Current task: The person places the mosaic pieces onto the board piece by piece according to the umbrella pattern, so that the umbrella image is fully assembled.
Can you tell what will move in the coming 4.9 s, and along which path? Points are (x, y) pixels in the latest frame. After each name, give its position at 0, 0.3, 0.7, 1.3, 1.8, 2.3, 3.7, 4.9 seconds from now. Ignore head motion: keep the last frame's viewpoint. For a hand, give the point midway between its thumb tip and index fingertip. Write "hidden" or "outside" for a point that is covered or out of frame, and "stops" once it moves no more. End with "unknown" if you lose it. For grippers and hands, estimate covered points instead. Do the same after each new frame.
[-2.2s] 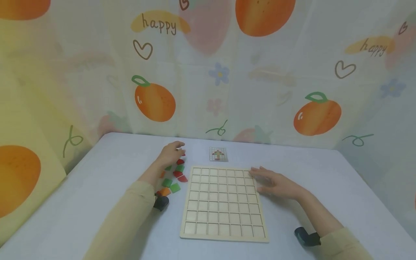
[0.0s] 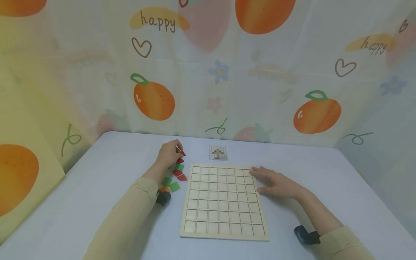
red triangle mosaic piece: (182, 152) (183, 152) (192, 151) (214, 162) (225, 172) (224, 177) stops
left hand: (178, 152) (179, 152) (188, 151) (210, 162) (219, 171) (220, 176) (219, 176) (171, 147)

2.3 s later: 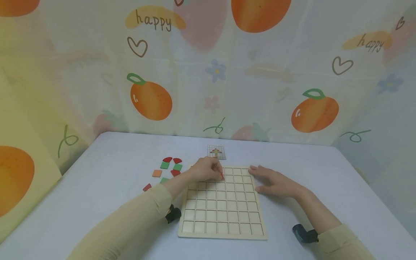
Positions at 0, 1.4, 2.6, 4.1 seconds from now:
left hand: (218, 175) (217, 175) (168, 147) (166, 158)

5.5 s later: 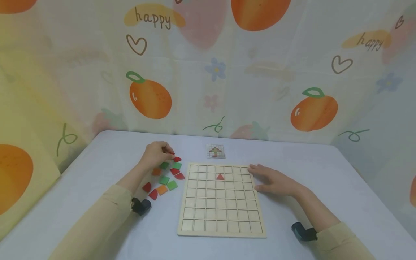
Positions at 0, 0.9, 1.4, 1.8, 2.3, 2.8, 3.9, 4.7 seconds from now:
red quarter-circle mosaic piece: (172, 154) (194, 164) (207, 174) (211, 179) (213, 183) stops
left hand: (170, 155) (192, 164) (204, 174) (208, 179) (209, 182) (210, 182) (206, 178) (183, 155)

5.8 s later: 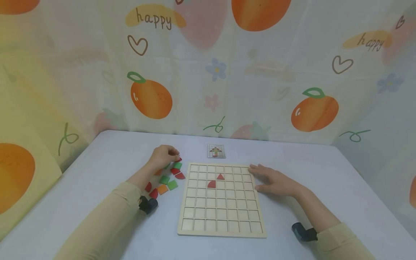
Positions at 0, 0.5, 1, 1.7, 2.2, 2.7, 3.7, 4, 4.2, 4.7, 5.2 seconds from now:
red quarter-circle mosaic piece: (179, 159) (179, 158) (179, 159) (178, 159) (178, 158) (186, 160) (200, 187) (202, 192) stops
left hand: (175, 156) (175, 158) (175, 158) (176, 159) (177, 157) (183, 159) (197, 185) (197, 188) stops

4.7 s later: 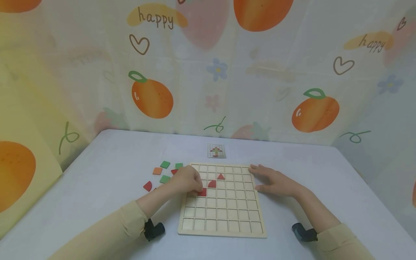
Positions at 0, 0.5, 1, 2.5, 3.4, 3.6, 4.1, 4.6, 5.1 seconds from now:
green square mosaic piece: (165, 165) (165, 165) (165, 165) (165, 165) (167, 163) (166, 163) (165, 162) (168, 161) (179, 162)
left hand: (197, 189) (198, 189) (191, 179) (162, 162) (162, 164) (162, 163) (163, 161) (165, 160) (175, 159)

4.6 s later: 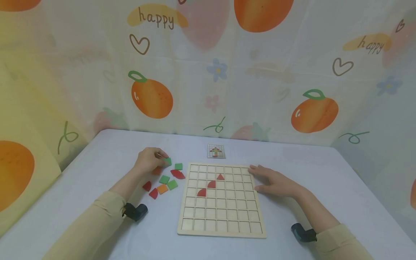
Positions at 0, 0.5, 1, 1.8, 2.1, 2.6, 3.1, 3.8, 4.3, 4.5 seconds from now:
green square mosaic piece: (168, 161) (178, 162) (190, 166) (213, 175) (219, 178) (219, 182) stops
left hand: (164, 160) (174, 159) (186, 163) (210, 171) (215, 174) (216, 180) (218, 180) (215, 177) (198, 163) (192, 160)

